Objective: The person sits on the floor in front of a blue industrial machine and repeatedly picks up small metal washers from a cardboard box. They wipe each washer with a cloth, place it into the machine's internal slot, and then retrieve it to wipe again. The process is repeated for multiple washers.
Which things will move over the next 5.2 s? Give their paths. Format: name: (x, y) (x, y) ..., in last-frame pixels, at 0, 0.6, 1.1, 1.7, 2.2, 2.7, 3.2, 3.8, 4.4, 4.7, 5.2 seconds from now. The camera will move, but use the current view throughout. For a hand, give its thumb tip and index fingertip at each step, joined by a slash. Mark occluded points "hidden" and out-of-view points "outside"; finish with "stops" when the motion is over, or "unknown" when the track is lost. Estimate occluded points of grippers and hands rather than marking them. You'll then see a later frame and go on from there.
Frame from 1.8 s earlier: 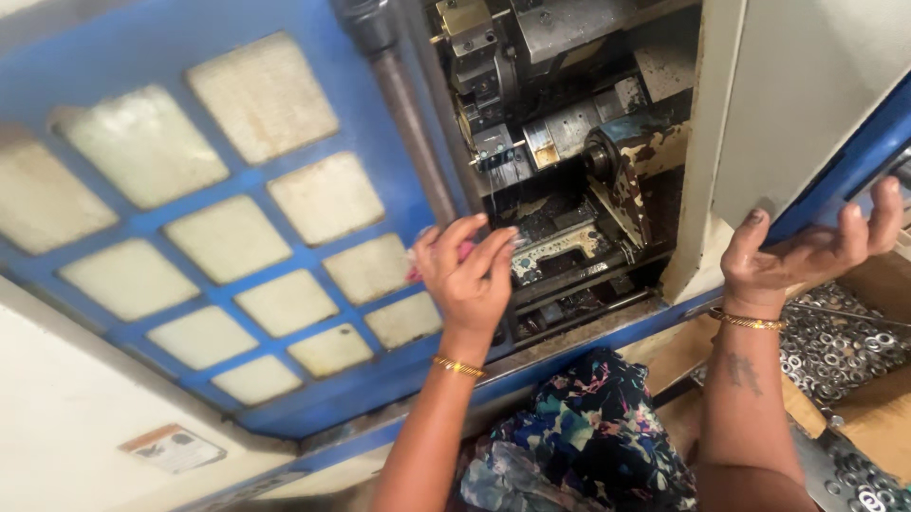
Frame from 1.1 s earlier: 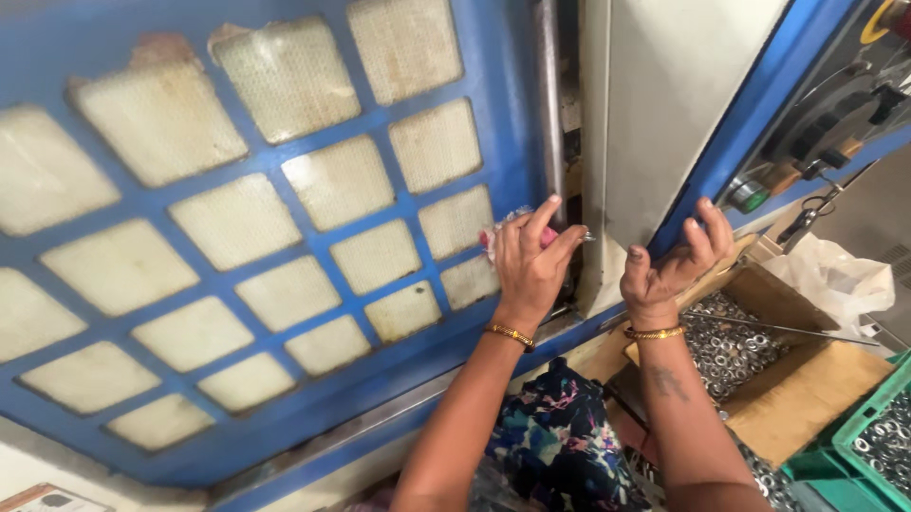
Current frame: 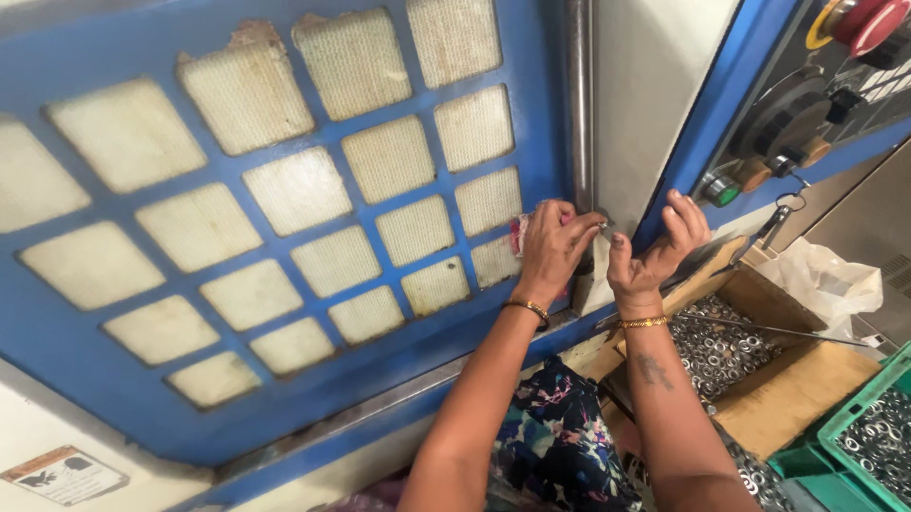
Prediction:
pink and white cloth: (522, 235) (553, 323) (450, 420) (437, 404) (445, 431) (433, 423) (432, 430) (428, 429) (436, 437) (442, 437) (443, 432)
small metal washer: (605, 225) (574, 261) (453, 368) (449, 371) (433, 382) (432, 391) (427, 401) (427, 400) (429, 407) (431, 404) (439, 399)
left hand: (597, 231)/(599, 217) (573, 263)/(575, 252) (456, 370)/(455, 360) (385, 396)/(415, 377) (420, 396)/(433, 381) (422, 398)/(424, 393) (407, 402)/(415, 397) (412, 405)/(412, 402) (428, 421)/(426, 415) (426, 413)/(425, 410) (431, 409)/(425, 405)
right hand: (616, 232)/(669, 209) (615, 245)/(630, 229) (462, 371)/(456, 362) (457, 371)/(451, 368) (440, 384)/(435, 380) (434, 393)/(427, 370) (435, 409)/(430, 401) (449, 401)/(426, 399) (437, 412)/(437, 404) (440, 405)/(442, 399) (446, 394)/(445, 390)

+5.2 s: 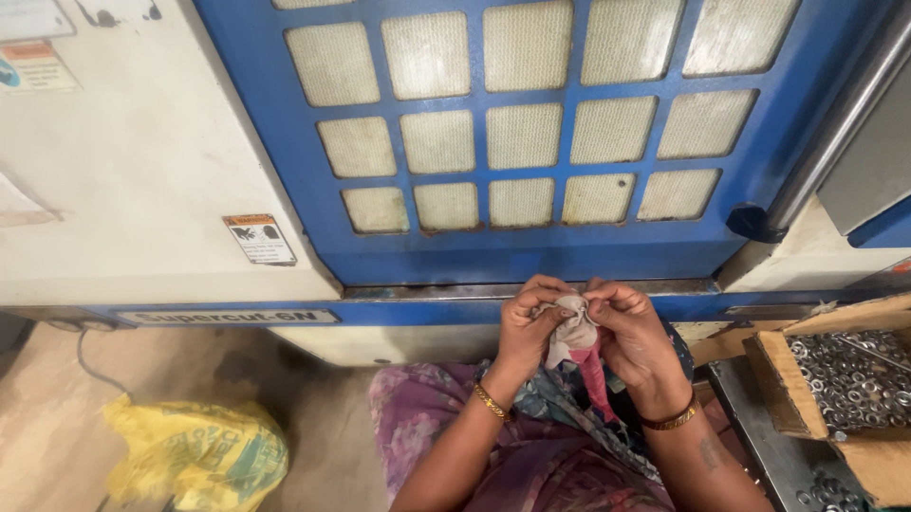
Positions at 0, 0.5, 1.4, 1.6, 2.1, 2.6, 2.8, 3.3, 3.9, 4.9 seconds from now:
pink and white cloth: (575, 333) (561, 314) (556, 318) (558, 319) (562, 326) (546, 328) (549, 331) (555, 337) (553, 355) (580, 327)
small metal washer: (582, 303) (568, 290) (578, 295) (588, 297) (592, 293) (580, 301) (578, 305) (580, 303) (568, 299) (566, 297)
left hand: (571, 309)/(568, 302) (558, 301)/(554, 296) (536, 291)/(536, 282) (536, 290)/(549, 290) (546, 314)/(553, 319) (569, 313)/(573, 290) (570, 318)/(572, 295) (565, 309)/(567, 289) (568, 307)/(576, 297) (570, 308)/(569, 288)
right hand: (590, 301)/(592, 297) (579, 301)/(576, 289) (586, 302)/(589, 291) (592, 299)/(593, 289) (599, 296)/(596, 291) (584, 315)/(587, 304) (581, 321)/(584, 309) (584, 316)/(591, 293) (572, 312)/(584, 278) (604, 295)/(597, 289)

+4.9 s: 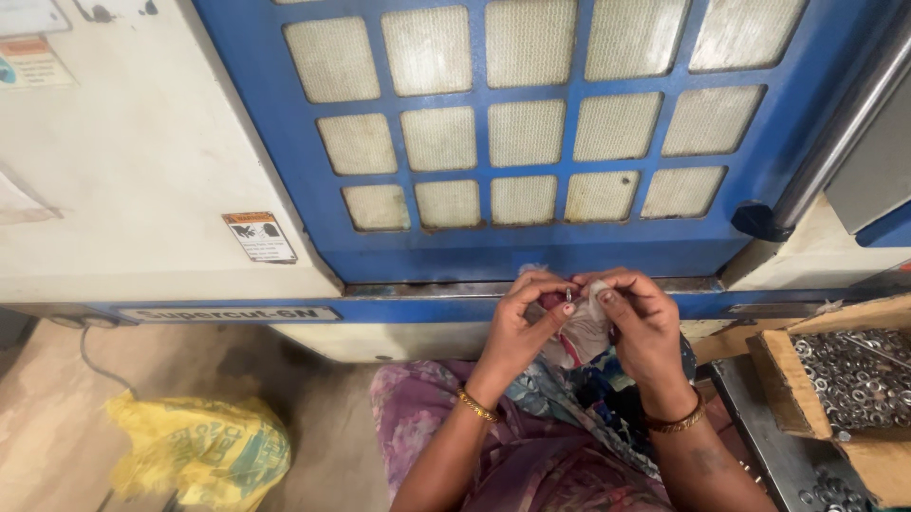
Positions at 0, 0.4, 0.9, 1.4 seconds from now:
pink and white cloth: (582, 327) (576, 346) (574, 345) (573, 338)
right hand: (607, 294)/(600, 289) (584, 304)/(576, 296) (587, 308)/(582, 300) (578, 313)/(576, 295)

